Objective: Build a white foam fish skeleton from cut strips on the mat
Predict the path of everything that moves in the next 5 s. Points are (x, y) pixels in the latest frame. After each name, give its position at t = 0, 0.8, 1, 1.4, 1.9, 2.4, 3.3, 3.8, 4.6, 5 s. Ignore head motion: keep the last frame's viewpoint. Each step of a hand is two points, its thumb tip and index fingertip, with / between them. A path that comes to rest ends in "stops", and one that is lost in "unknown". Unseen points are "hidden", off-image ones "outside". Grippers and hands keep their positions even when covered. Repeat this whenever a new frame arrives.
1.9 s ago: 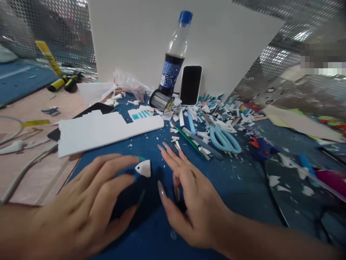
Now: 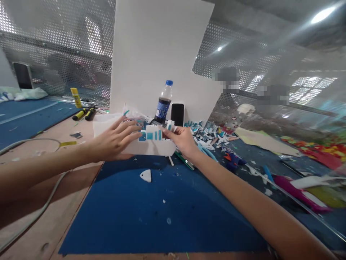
white foam sheet with blue print: (138, 142) (124, 143) stops
left hand: (134, 154)/(141, 136) (165, 148)/(152, 154) (163, 146)/(149, 154) (159, 146)/(151, 158) (159, 149)/(151, 160) (162, 151)/(153, 163) (163, 151)/(155, 160) stops
right hand: (162, 128)/(161, 135) (155, 160)/(159, 166) (157, 158)/(162, 161) (160, 153)/(167, 158) (159, 155)/(168, 159) (159, 157)/(163, 159) (156, 157)/(158, 156) (156, 156)/(157, 157) (156, 157)/(159, 158) (156, 156)/(161, 157)

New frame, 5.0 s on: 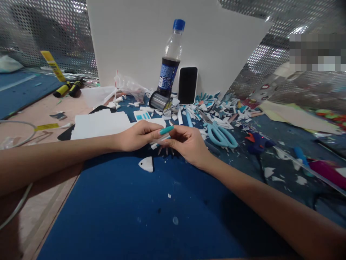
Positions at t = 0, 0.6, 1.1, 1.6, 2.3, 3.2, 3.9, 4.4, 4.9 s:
blue hot glue gun: (258, 142) (258, 142) (258, 142) (258, 142) (258, 142) (258, 142) (265, 140) (271, 138) (318, 112)
short white foam strip: (160, 141) (159, 142) (159, 142) (162, 137) (169, 129) (169, 130) (162, 122) (158, 123) hidden
short white foam strip: hidden (155, 141) (155, 141) (157, 137) (158, 124) hidden hidden (144, 137) (144, 137)
left hand: (169, 132)/(158, 145) (168, 132)/(163, 146) (168, 133)/(160, 146) (168, 127)/(165, 141) (157, 119)/(147, 127) (167, 144)/(184, 124) (164, 127)/(162, 115) (157, 115)/(159, 119) (157, 145)/(148, 132)
right hand: (159, 142)/(165, 143) (160, 137)/(163, 141) (161, 138)/(160, 140) (162, 138)/(162, 141) (168, 128)/(167, 131) (170, 124)/(174, 145) (232, 122)/(262, 125) (250, 136)/(258, 143) (266, 118)/(283, 138)

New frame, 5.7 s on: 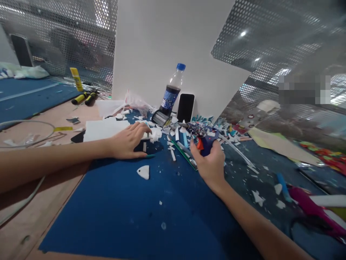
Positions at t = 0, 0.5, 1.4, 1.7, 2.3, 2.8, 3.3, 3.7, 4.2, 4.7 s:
blue hot glue gun: (206, 139) (199, 138) (194, 139) (193, 139) (193, 139) (189, 141) stops
short white foam strip: hidden (145, 137) (151, 140) (151, 141) (151, 141) (151, 144) stops
left hand: (149, 154)/(149, 135) (149, 150)/(146, 135) (150, 143)/(153, 136) (150, 143)/(152, 139) (152, 147)/(155, 136) (154, 151)/(156, 139) stops
right hand: (190, 142)/(202, 148) (186, 145)/(198, 149) (182, 147)/(196, 150) (181, 148)/(195, 148) (181, 148)/(196, 150) (182, 151)/(191, 150) (183, 151)/(189, 148) (184, 151)/(189, 146) (184, 151)/(189, 149) (185, 151)/(190, 150)

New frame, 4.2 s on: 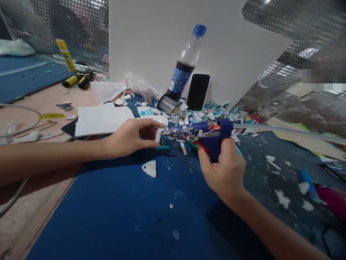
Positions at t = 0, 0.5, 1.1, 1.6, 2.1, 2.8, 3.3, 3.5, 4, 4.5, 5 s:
blue hot glue gun: (210, 132) (210, 132) (228, 125) (255, 132) (301, 136) outside (272, 160) (273, 169) (273, 165) stops
short white foam strip: (158, 135) (158, 135) (155, 128) (154, 131) (156, 136) (156, 135) (157, 136) (159, 136) (160, 142) (159, 138) (170, 141)
left hand: (161, 145)/(164, 128) (160, 144)/(164, 129) (157, 135)/(159, 120) (157, 138)/(159, 123) (157, 142)/(160, 126) (159, 143)/(160, 128) (158, 142)/(162, 127) (159, 142)/(164, 127) (161, 150)/(171, 131) (157, 151)/(171, 130) (161, 155)/(164, 120)
right hand: (201, 145)/(208, 142) (201, 145)/(209, 144) (208, 136)/(224, 133) (241, 128)/(241, 134) (277, 130)/(284, 138) (342, 143)/outside (256, 157)/(263, 156) (262, 158)/(270, 159) (206, 133)/(210, 150) (163, 124)/(165, 136) (171, 129)/(180, 141)

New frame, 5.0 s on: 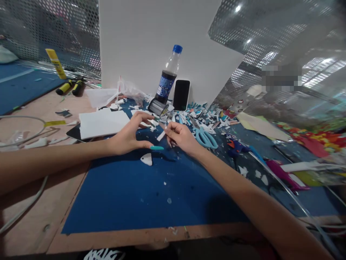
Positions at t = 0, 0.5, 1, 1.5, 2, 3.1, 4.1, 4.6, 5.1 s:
white foam fish head: (147, 159) (147, 159) (149, 164) (150, 166) (150, 165) (151, 164) (150, 153) stops
short white foam strip: (161, 136) (162, 149) (160, 153) (159, 154) (160, 153) (157, 157) stops
left hand: (155, 146)/(156, 120) (151, 166)/(144, 143) (151, 183)/(152, 159) (151, 183)/(152, 166) (150, 175)/(151, 162) (151, 168)/(148, 147) (152, 157)/(152, 132) (153, 158)/(153, 134) (152, 159)/(154, 137)
right hand: (161, 127)/(169, 135) (162, 139)/(172, 147) (161, 144)/(167, 151) (157, 147)/(161, 152) (168, 158)/(165, 140) (164, 164)/(160, 149) (160, 150)/(164, 150) (161, 148)/(163, 149) (161, 152)/(163, 149)

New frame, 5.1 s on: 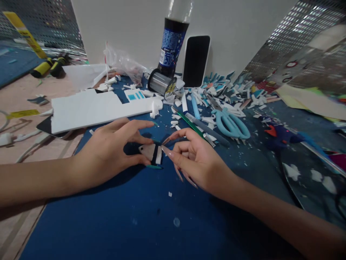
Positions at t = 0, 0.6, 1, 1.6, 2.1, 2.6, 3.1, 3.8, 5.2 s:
left hand: (151, 158)/(153, 127) (146, 156)/(153, 122) (141, 151)/(152, 123) (141, 163)/(154, 118) (139, 160)/(152, 116) (140, 159)/(152, 118) (140, 161)/(151, 118) (139, 157)/(149, 124) (139, 162)/(150, 124)
right hand: (163, 149)/(167, 144) (163, 149)/(168, 144) (166, 148)/(169, 145) (168, 149)/(168, 145) (168, 149)/(169, 145) (169, 152)/(170, 145) (169, 155)/(169, 144) (171, 155)/(171, 144) (166, 168)/(166, 140)

